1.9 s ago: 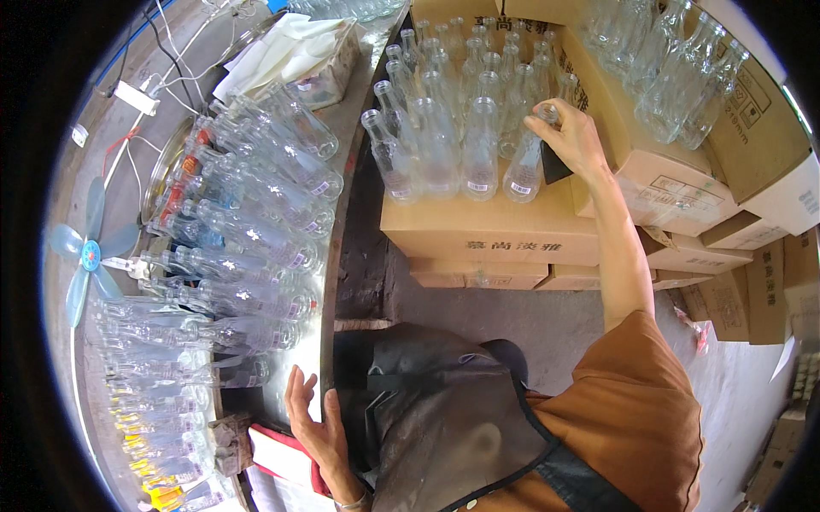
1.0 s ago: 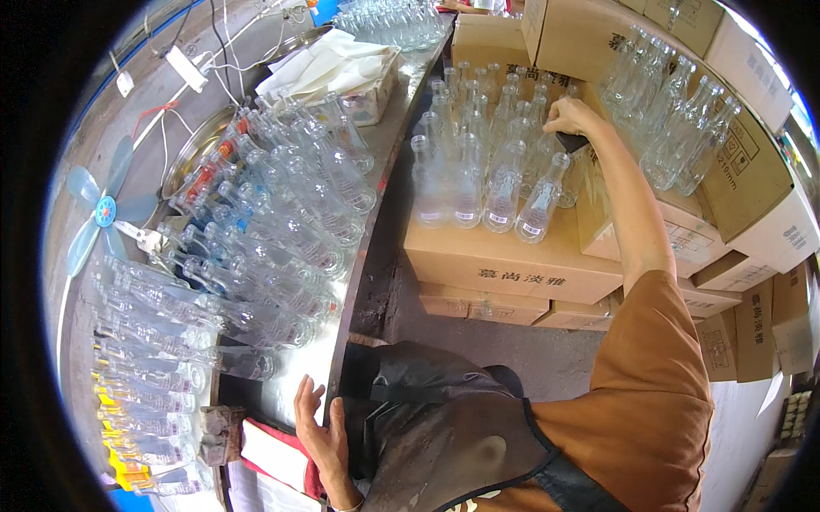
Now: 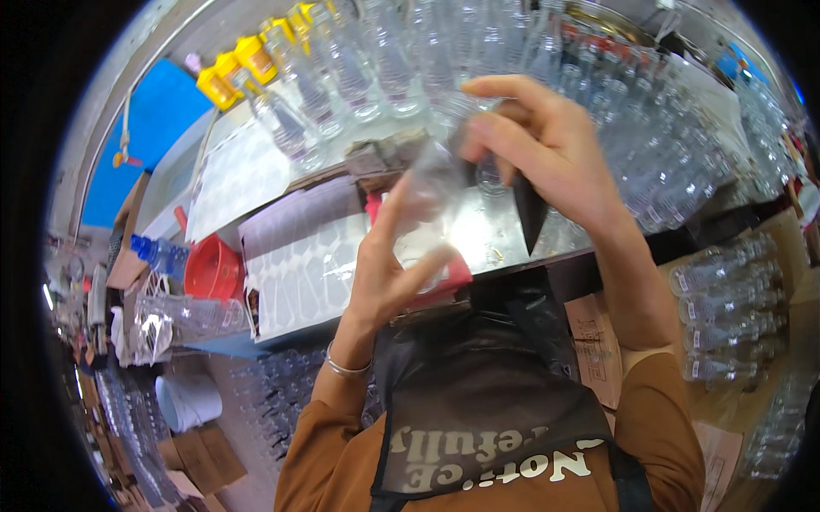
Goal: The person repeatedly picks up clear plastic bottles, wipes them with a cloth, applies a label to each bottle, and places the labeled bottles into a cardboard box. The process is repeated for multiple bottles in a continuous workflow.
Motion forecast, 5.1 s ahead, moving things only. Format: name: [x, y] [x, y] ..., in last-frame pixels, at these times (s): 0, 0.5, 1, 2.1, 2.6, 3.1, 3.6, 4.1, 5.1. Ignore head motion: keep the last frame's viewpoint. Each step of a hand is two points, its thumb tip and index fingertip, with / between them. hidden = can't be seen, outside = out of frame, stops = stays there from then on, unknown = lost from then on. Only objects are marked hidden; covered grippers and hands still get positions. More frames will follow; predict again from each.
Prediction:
clear glass bottle: [436, 173] [408, 208] stops
black rubber squeegee: [528, 211] hidden hidden hidden hidden hidden hidden [481, 274] [475, 270]
black and gold tie-shaped label: hidden hidden hidden [283, 317] [379, 257] [415, 214] [415, 215] [414, 211] [414, 209]
left hand: [444, 249]/[419, 177] [405, 219]/[374, 190] [407, 216]/[384, 192] [300, 332]/[288, 318] [380, 204]/[382, 190] [413, 221]/[404, 186] [413, 202]/[401, 164] [426, 242]/[385, 196] [410, 227]/[388, 201]
right hand: [478, 136]/[478, 111] [434, 242]/[431, 211] [444, 247]/[442, 213] [501, 239]/[498, 228] [498, 241]/[493, 226] [446, 219]/[445, 194] [420, 222]/[432, 192] [437, 223]/[438, 206] [430, 222]/[432, 208]

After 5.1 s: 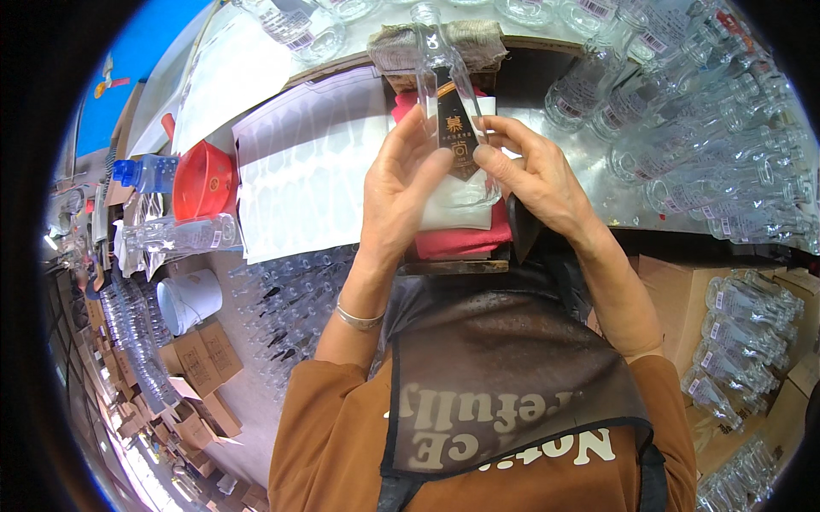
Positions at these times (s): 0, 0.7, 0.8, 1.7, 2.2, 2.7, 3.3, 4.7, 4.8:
black rubber squeegee: [523, 228] [524, 226] [523, 226] [454, 31] [512, 117] [510, 134] [510, 126] [531, 80] [531, 80]
left hand: [446, 155]/[419, 110] [447, 155]/[421, 110] [446, 155]/[420, 110] [456, 161]/[423, 114] [396, 78]/[417, 88] [424, 64]/[451, 85] [416, 57]/[450, 78] [448, 66]/[448, 78] [439, 63]/[452, 76]
right hand: [476, 155]/[479, 129] [482, 152]/[477, 129] [482, 151]/[477, 128] [462, 29]/[440, 5] [504, 71]/[489, 83] [451, 64]/[463, 93] [454, 49]/[468, 95] [540, 68]/[535, 46] [539, 67]/[533, 45]

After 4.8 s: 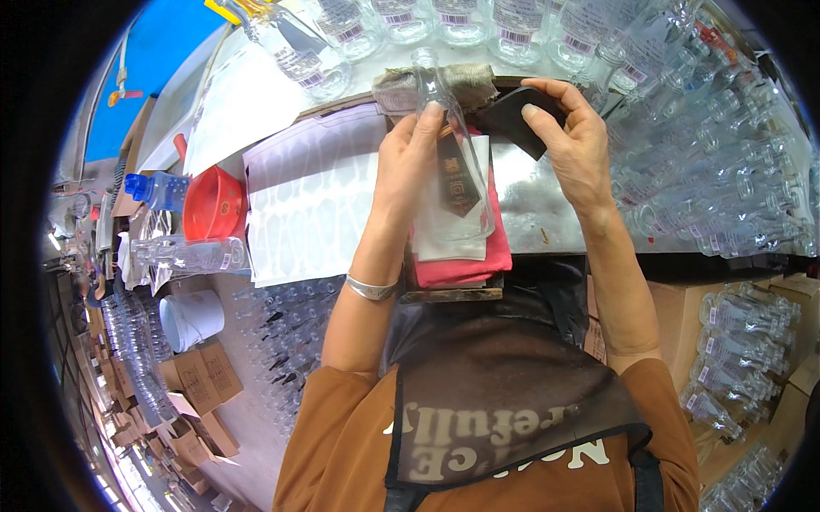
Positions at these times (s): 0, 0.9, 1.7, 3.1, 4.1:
black rubber squeegee: [520, 119] [454, 132] [448, 82] hidden [498, 239]
left hand: [437, 105]/[450, 115] [399, 116]/[428, 122] [407, 119]/[432, 122] [376, 146]/[390, 139] [466, 240]/[415, 161]
right hand: [527, 106]/[522, 85] [471, 147]/[447, 135] [448, 74]/[428, 55] [448, 253]/[421, 242] [507, 240]/[489, 229]

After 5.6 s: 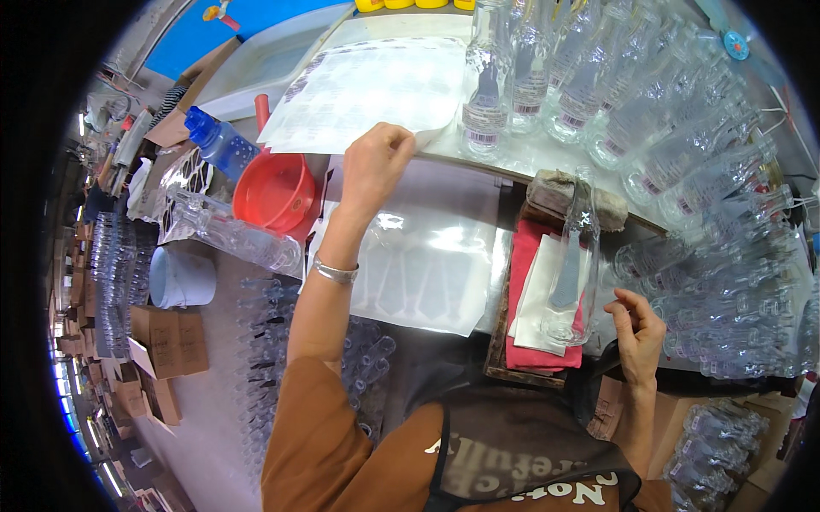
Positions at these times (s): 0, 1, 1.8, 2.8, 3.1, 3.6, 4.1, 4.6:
black rubber squeegee: [611, 358] [610, 347] [613, 368] [779, 343] [804, 334] [778, 324] [760, 344] [743, 352]
white cover paper sheet: [368, 96] [331, 80] [213, 57] hidden hidden hidden hidden hidden
stack of printed barcode label sheets: hidden [350, 99] [350, 99] [350, 99] [350, 99] [324, 87] [306, 113] [325, 114]
left hand: [411, 139]/[409, 139] [342, 83]/[319, 69] [219, 66]/[222, 62] [280, 98]/[257, 108] [269, 118]/[262, 127] [269, 124]/[265, 129] [294, 120]/[281, 123] [289, 116]/[289, 118]

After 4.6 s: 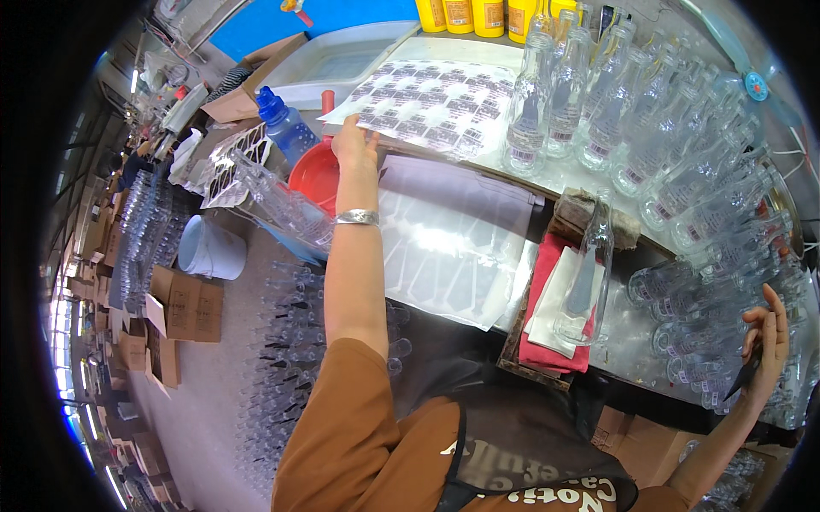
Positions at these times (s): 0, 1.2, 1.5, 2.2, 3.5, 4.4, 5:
black rubber squeegee: [743, 376] [716, 374] [713, 374] [705, 362] [665, 380] hidden hidden
stack of printed barcode label sheets: [425, 105] [418, 91] [388, 38] [454, 104] [435, 107] [423, 115] [423, 115]
left hand: [357, 113]/[355, 116] [364, 77]/[362, 79] outside [460, 54]/[473, 52] [375, 136]/[374, 136] [458, 168]/[446, 138] [486, 189]/[488, 194]
right hand: [769, 313]/[768, 287] [739, 315]/[733, 296] [735, 315]/[729, 296] [719, 311]/[714, 297] [675, 332]/[672, 313] [647, 344]/[641, 327] [571, 344]/[605, 298]

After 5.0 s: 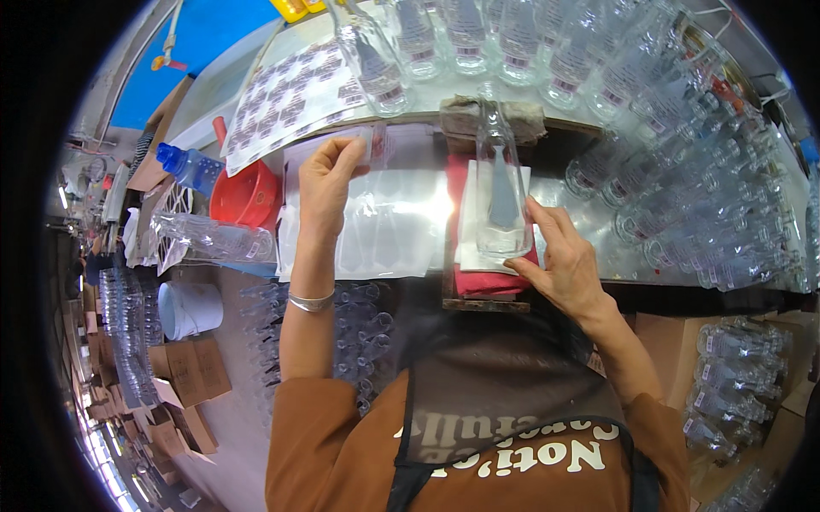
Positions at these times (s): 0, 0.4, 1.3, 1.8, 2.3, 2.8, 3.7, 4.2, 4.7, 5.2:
black rubber squeegee: hidden hidden [549, 264] [547, 266] [549, 257] [555, 210] [515, 127] [503, 156] [492, 182] [520, 191]
transparent barcode label: [372, 148] [510, 185] [504, 191] [500, 192] [507, 192] [506, 191] [507, 191] [505, 198] [500, 201] [492, 188]
left hand: [358, 139]/[366, 143] [506, 203]/[505, 197] [497, 205]/[500, 163] [503, 210]/[503, 167] [501, 209]/[501, 166] [499, 209]/[503, 168] [508, 227]/[460, 151] [518, 258]/[437, 177] [503, 258]/[433, 177] [493, 258]/[441, 178]
right hand: [516, 261]/[533, 199] [511, 261]/[529, 200] [524, 198]/[516, 185] [516, 207]/[513, 184] [540, 185]/[523, 183] [559, 198]/[557, 172] [514, 134]/[499, 111] [494, 179]/[485, 165] [514, 181]/[508, 164] [544, 214]/[538, 191]

